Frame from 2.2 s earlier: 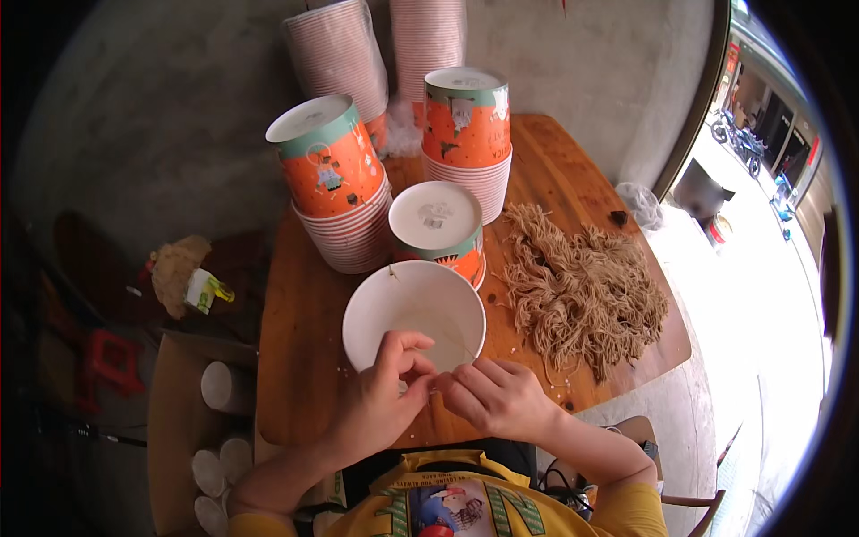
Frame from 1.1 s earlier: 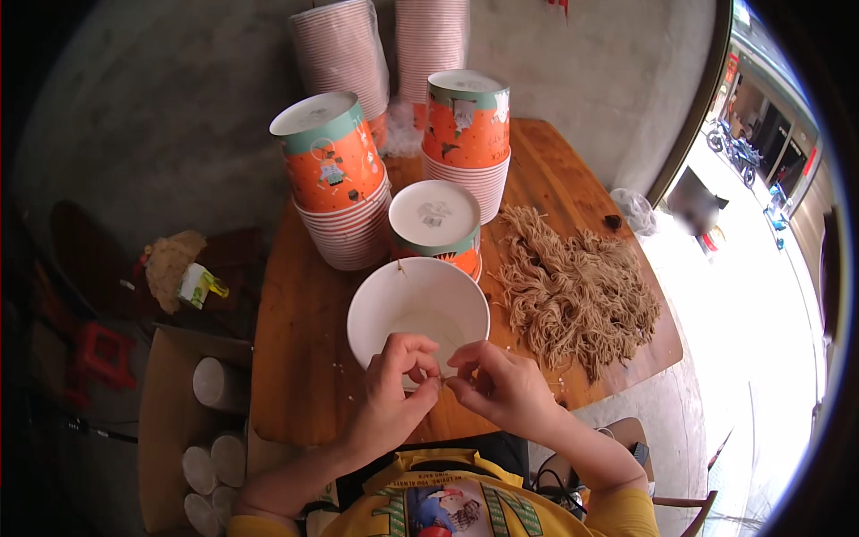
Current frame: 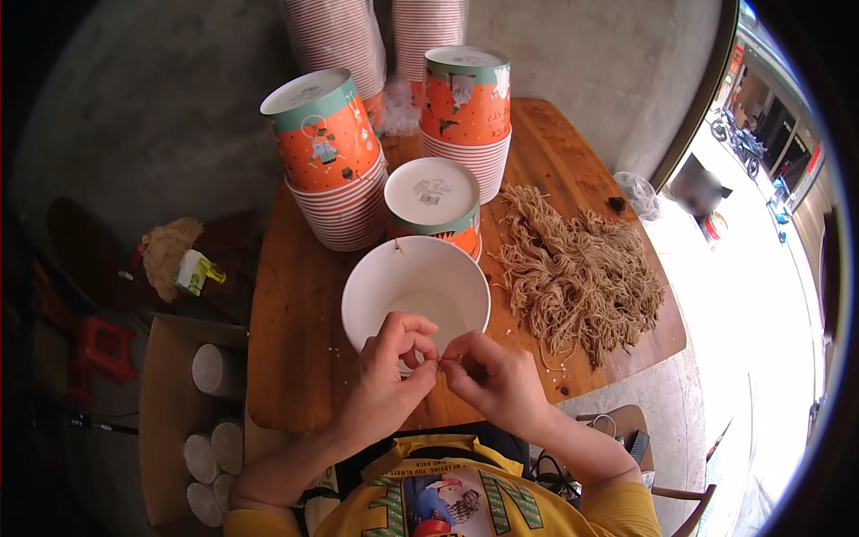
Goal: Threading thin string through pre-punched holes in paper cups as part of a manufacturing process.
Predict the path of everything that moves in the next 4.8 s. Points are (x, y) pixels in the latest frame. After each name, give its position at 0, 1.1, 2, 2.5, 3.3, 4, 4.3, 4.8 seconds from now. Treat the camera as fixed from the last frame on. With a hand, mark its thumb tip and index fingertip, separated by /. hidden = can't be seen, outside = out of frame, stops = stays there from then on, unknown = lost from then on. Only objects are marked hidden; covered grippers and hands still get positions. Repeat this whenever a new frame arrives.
orange and teal paper cup: (415, 297) (418, 298) (422, 300) (422, 310) (413, 318) (409, 328) (390, 341) (303, 109)
thin jute string: (440, 360) (450, 360) (443, 367) (457, 351) (425, 344) (423, 342) (454, 318) hidden
left hand: (433, 367)/(429, 331) (433, 367)/(438, 337) (434, 370)/(434, 352) (428, 382)/(416, 376) (414, 378)/(407, 379) (401, 397)/(399, 394) (356, 364)/(349, 358) (222, 72)/(251, 68)
right hand: (449, 371)/(455, 357) (466, 344)/(463, 353) (452, 371)/(460, 361) (476, 346)/(474, 333) (438, 334)/(439, 326) (438, 331)/(441, 325) (468, 360)/(470, 314) (363, 121)/(373, 57)

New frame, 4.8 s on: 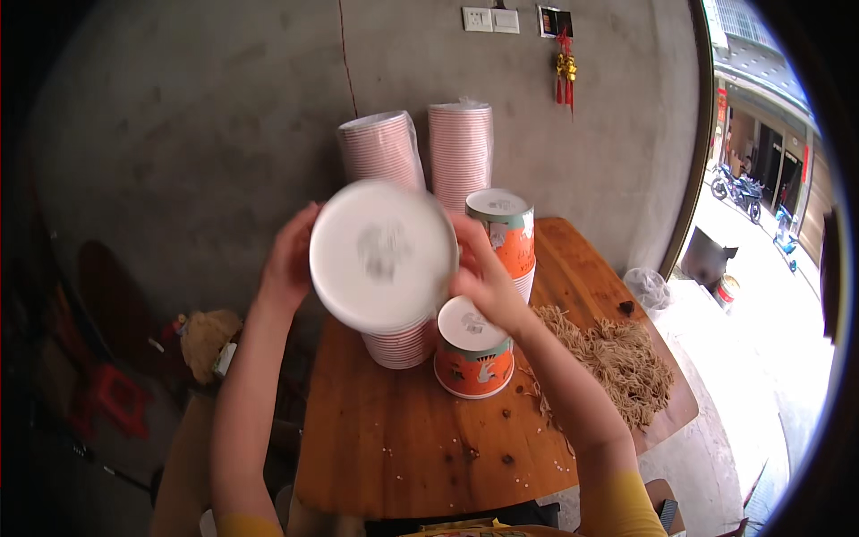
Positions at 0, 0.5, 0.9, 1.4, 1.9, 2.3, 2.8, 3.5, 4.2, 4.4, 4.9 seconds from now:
orange and teal paper cup: (474, 348) (474, 348) (474, 348) (486, 343) (495, 337) (533, 322) (530, 402) (460, 401) stops
thin jute string: hidden hidden hidden hidden hidden hidden hidden hidden (559, 451) (556, 464) (573, 462)
left hand: (308, 205)/(332, 206) (362, 260)/(319, 212) (352, 292)/(324, 280) (437, 372)/(440, 374) (449, 363)/(456, 364) (443, 358)/(452, 362) (475, 434)/(470, 411) (452, 455)/(472, 441) (460, 520)/(460, 514) (455, 507)/(452, 502) (495, 486)/(493, 476)
right hand: (438, 277)/(439, 219) (442, 230)/(442, 219) (455, 355)/(460, 311) (480, 334)/(485, 306) (507, 319)/(513, 297) (570, 297)/(566, 289) (605, 383)/(565, 375) (576, 444)/(563, 437) (489, 506)/(494, 496) (495, 494)/(496, 487) (506, 481)/(504, 480)

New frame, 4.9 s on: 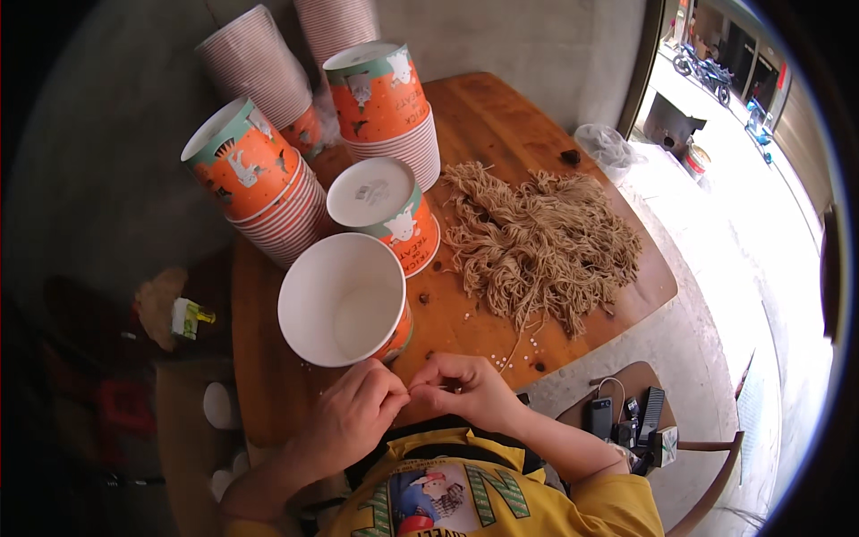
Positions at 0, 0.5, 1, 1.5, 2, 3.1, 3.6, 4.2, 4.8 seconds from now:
thin jute string: (503, 365) (493, 356) (483, 343) (491, 344) (395, 356) (415, 310) (420, 319) (413, 313) (420, 284)
left hand: (405, 402)/(394, 392) (365, 338)/(366, 312) (359, 347)/(361, 316) (383, 329)/(384, 328) (393, 293)/(394, 297) (407, 303)/(414, 312) (404, 316)/(413, 304) (409, 318)/(401, 298) (402, 315)/(407, 285)
right hand: (417, 394)/(416, 392) (401, 329)/(406, 327) (381, 337)/(382, 326) (399, 337)/(404, 327) (407, 366)/(411, 357) (418, 315)/(435, 313) (428, 316)/(430, 318) (416, 324)/(420, 307) (417, 318)/(424, 310)

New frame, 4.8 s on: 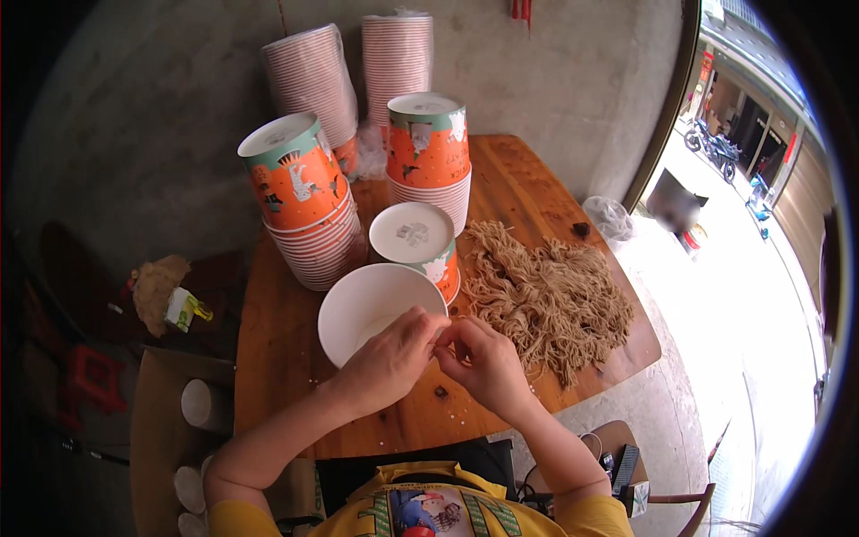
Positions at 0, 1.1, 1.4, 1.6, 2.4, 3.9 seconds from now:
thin jute string: (450, 322) (430, 353) (431, 351) (437, 350) (430, 348) (434, 356)
left hand: (429, 347)/(440, 321) (422, 352)/(418, 343) (426, 352)/(421, 330) (429, 354)/(422, 324) (435, 352)/(421, 326) (423, 354)/(423, 347)

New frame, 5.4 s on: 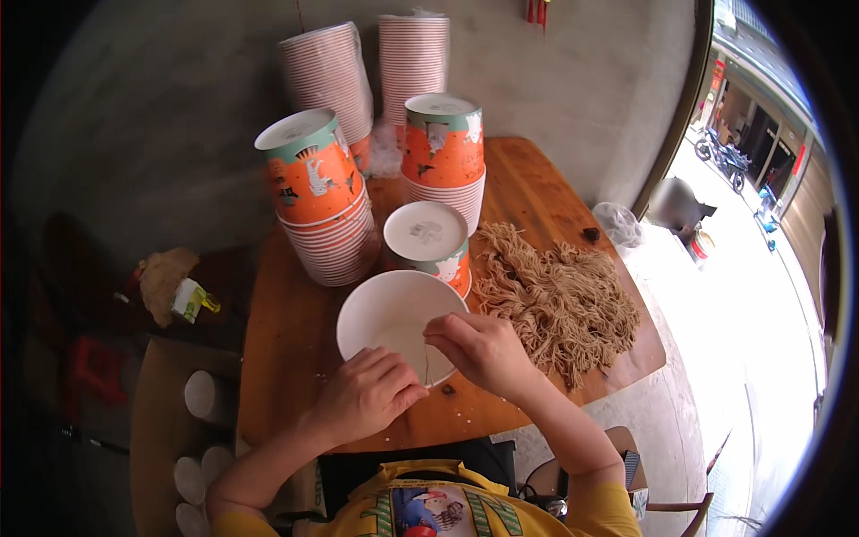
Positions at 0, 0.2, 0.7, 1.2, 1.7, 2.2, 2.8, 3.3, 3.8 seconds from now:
orange and teal paper cup: (401, 328) (407, 327) (411, 323) (413, 324) (370, 347) (358, 338) (346, 340) (358, 340) (362, 340)
thin jute string: (427, 360) (405, 353) (409, 336) (440, 327) (420, 309) (442, 321) (408, 328) (369, 305) (376, 319)
left hand: (421, 391)/(406, 384) (411, 376)/(399, 372) (399, 378)/(393, 374) (401, 388)/(403, 381) (297, 341)/(317, 338) (381, 378)/(384, 351) (341, 372)/(348, 344) (357, 380)/(366, 350) (366, 383)/(374, 356)
right hand: (435, 344)/(437, 336) (417, 350)/(417, 343) (425, 323)/(431, 320) (458, 296)/(449, 298) (540, 301)/(533, 291) (511, 305)/(497, 317) (409, 350)/(401, 352) (398, 387)/(394, 375) (397, 381)/(398, 369)

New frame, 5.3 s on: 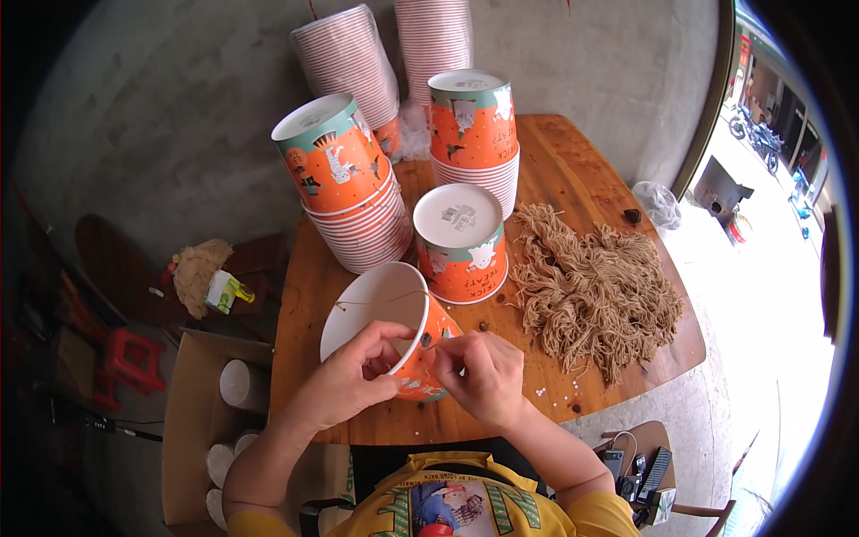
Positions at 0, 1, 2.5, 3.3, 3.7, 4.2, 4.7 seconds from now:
orange and teal paper cup: (389, 333) (395, 343) (444, 333) stops
thin jute string: (409, 294) (464, 321) (495, 312) (515, 339) (494, 355) (508, 336) (514, 347)
left hand: (398, 382)/(409, 337) (448, 366)/(447, 363) (511, 343)/(512, 349) (510, 336)/(517, 336) (510, 338)/(515, 336) (508, 346)/(500, 327) (505, 353)/(501, 331)
right hand: (442, 348)/(451, 351) (465, 371)/(471, 364) (513, 322)/(506, 308) (520, 350)/(531, 346) (504, 362)/(515, 355) (531, 346)/(521, 332) (527, 350)/(527, 342)

